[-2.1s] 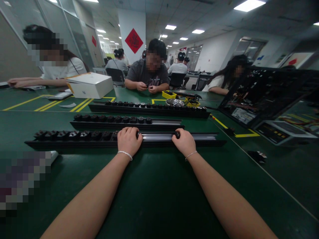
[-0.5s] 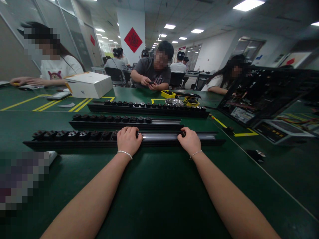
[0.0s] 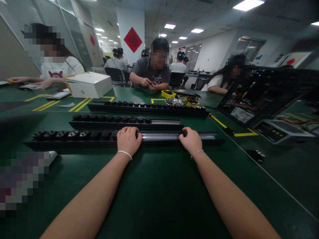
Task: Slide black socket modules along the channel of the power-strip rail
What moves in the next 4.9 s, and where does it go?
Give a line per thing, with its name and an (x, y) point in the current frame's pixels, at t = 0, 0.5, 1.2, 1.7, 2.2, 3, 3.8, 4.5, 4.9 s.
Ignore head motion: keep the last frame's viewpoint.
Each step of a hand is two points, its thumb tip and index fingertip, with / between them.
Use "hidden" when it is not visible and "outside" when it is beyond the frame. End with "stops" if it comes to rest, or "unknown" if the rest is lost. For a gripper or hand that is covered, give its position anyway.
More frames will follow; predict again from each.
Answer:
black socket module: (185, 133) (188, 133) (191, 134) (194, 133) (196, 133) (200, 133) (204, 133) (208, 133) (211, 133)
right hand: (182, 134)/(182, 130) (185, 134)/(186, 130) (188, 135)/(188, 130) (190, 134)/(191, 130) (193, 135)/(193, 130) (196, 135)/(197, 130) (200, 134)/(202, 130) (204, 134)/(206, 130) (206, 134)/(209, 130)

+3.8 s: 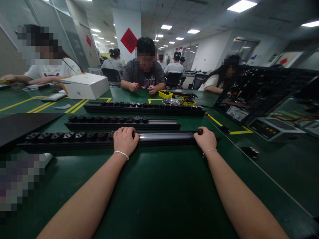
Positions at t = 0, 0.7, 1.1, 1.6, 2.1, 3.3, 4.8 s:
black socket module: (200, 132) (204, 132) (207, 132) (211, 132) (214, 132) (225, 132) hidden
right hand: (196, 133)/(198, 129) (200, 133)/(202, 129) (202, 133)/(205, 129) (206, 133)/(209, 130) (208, 133)/(211, 130) (219, 133)/(223, 131) (218, 125)/(221, 117)

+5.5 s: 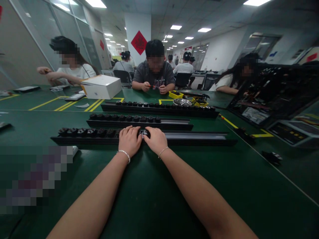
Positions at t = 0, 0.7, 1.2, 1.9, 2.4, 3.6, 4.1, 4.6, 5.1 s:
black socket module: (147, 133) (148, 134) (149, 134) (152, 133) (154, 133) (158, 133) (158, 133) (160, 133) (162, 133)
right hand: (144, 135)/(145, 128) (145, 135)/(145, 131) (146, 135)/(147, 130) (148, 134)/(150, 131) (151, 134)/(153, 131) (156, 133)/(157, 131) (156, 133)/(157, 131) (158, 133)/(159, 130) (159, 133)/(160, 131)

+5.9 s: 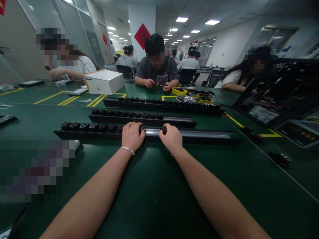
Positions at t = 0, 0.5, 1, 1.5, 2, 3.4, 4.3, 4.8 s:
black socket module: (164, 130) (166, 130) (168, 130) (169, 130) (170, 130) (172, 129) (173, 130) (175, 130)
right hand: (162, 130)/(163, 128) (164, 130)/(164, 127) (166, 130)/(166, 127) (167, 130)/(167, 126) (168, 130)/(169, 126) (169, 130)/(171, 128) (170, 130)/(172, 128) (172, 130)/(173, 127)

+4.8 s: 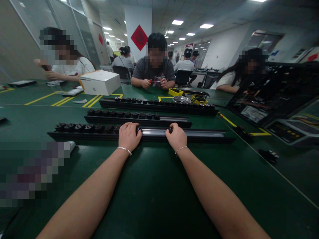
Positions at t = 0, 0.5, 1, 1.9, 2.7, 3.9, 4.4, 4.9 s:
black socket module: (171, 129) (172, 129) (172, 129) (175, 129) (178, 129) (179, 131) (181, 130) (182, 131)
right hand: (169, 130)/(170, 127) (169, 130)/(170, 127) (170, 130)/(171, 127) (173, 130)/(174, 126) (175, 130)/(177, 127) (175, 131)/(177, 130) (177, 131)/(179, 130) (179, 130)/(181, 131)

